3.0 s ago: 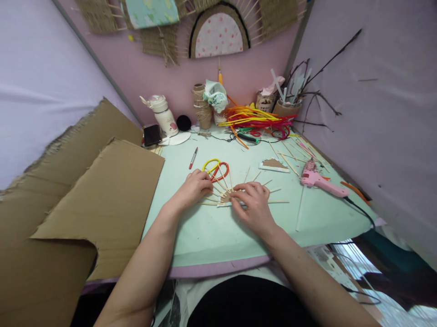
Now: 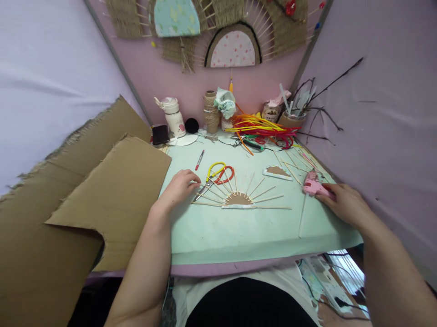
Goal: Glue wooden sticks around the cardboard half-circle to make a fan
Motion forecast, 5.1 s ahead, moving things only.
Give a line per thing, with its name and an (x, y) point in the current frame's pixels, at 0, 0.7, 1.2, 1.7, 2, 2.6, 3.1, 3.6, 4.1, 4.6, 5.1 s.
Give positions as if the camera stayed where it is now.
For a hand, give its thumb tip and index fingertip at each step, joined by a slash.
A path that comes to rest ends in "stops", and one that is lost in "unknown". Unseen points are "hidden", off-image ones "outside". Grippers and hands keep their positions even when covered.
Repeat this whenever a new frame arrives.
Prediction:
pink hot glue gun: (315, 187) (303, 192) (288, 198) (266, 202) (260, 203) (249, 203) (248, 203) (251, 204) (259, 205) (261, 204) (263, 203)
left hand: (199, 183)/(201, 185) (204, 197)/(207, 198) (203, 196)/(206, 198) (203, 194)/(206, 198) (198, 189)/(199, 192) (193, 187)/(195, 191) (193, 188)/(196, 192) (196, 189)/(198, 193) (200, 193)/(202, 198) (201, 194)/(204, 200) (202, 195)/(205, 201)

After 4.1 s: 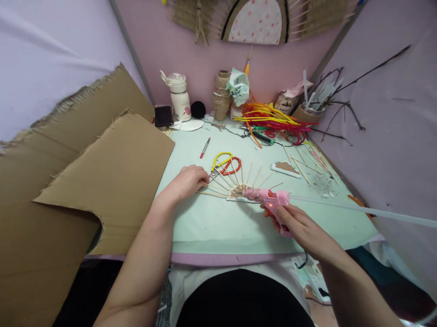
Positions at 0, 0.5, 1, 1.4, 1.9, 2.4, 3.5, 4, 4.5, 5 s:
pink hot glue gun: (271, 200) (273, 199) (275, 199) (312, 183) (322, 184) (328, 187) stops
left hand: (204, 182)/(206, 187) (206, 184)/(208, 189) (206, 184)/(209, 191) (207, 183)/(208, 192) (205, 183)/(208, 190) (198, 174)/(200, 178) (201, 182)/(202, 186) stops
right hand: (273, 203)/(270, 220) (272, 202)/(271, 220) (276, 201)/(275, 219) (308, 187)/(299, 196) (323, 186)/(331, 182) (254, 199)/(248, 195) (240, 200)/(233, 198) (240, 200)/(233, 198) (240, 200)/(233, 199) (241, 200)/(234, 196)

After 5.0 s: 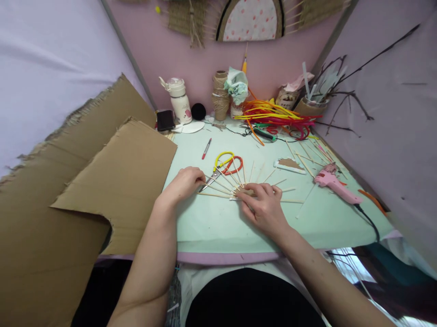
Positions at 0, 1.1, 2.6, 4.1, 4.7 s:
left hand: (201, 181)/(204, 186) (199, 181)/(203, 186) (200, 182)/(203, 186) (199, 165)/(194, 169) (189, 166)/(197, 162)
right hand: (243, 199)/(236, 195) (241, 200)/(236, 199) (241, 200)/(236, 199) (248, 201)/(258, 210) (254, 200)/(256, 208)

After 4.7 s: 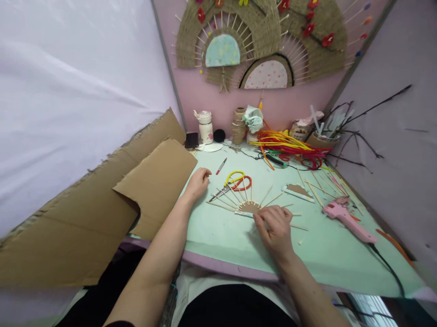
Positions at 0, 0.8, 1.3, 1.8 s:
pink hot glue gun: (342, 214) (341, 214) (341, 211) (310, 208)
left hand: (205, 178)/(212, 175) (220, 188)/(222, 189) (220, 189)/(220, 190) (218, 189)/(219, 191)
right hand: (255, 213)/(257, 222) (343, 222)/(353, 220) (342, 215)/(349, 214) (311, 217)/(313, 234)

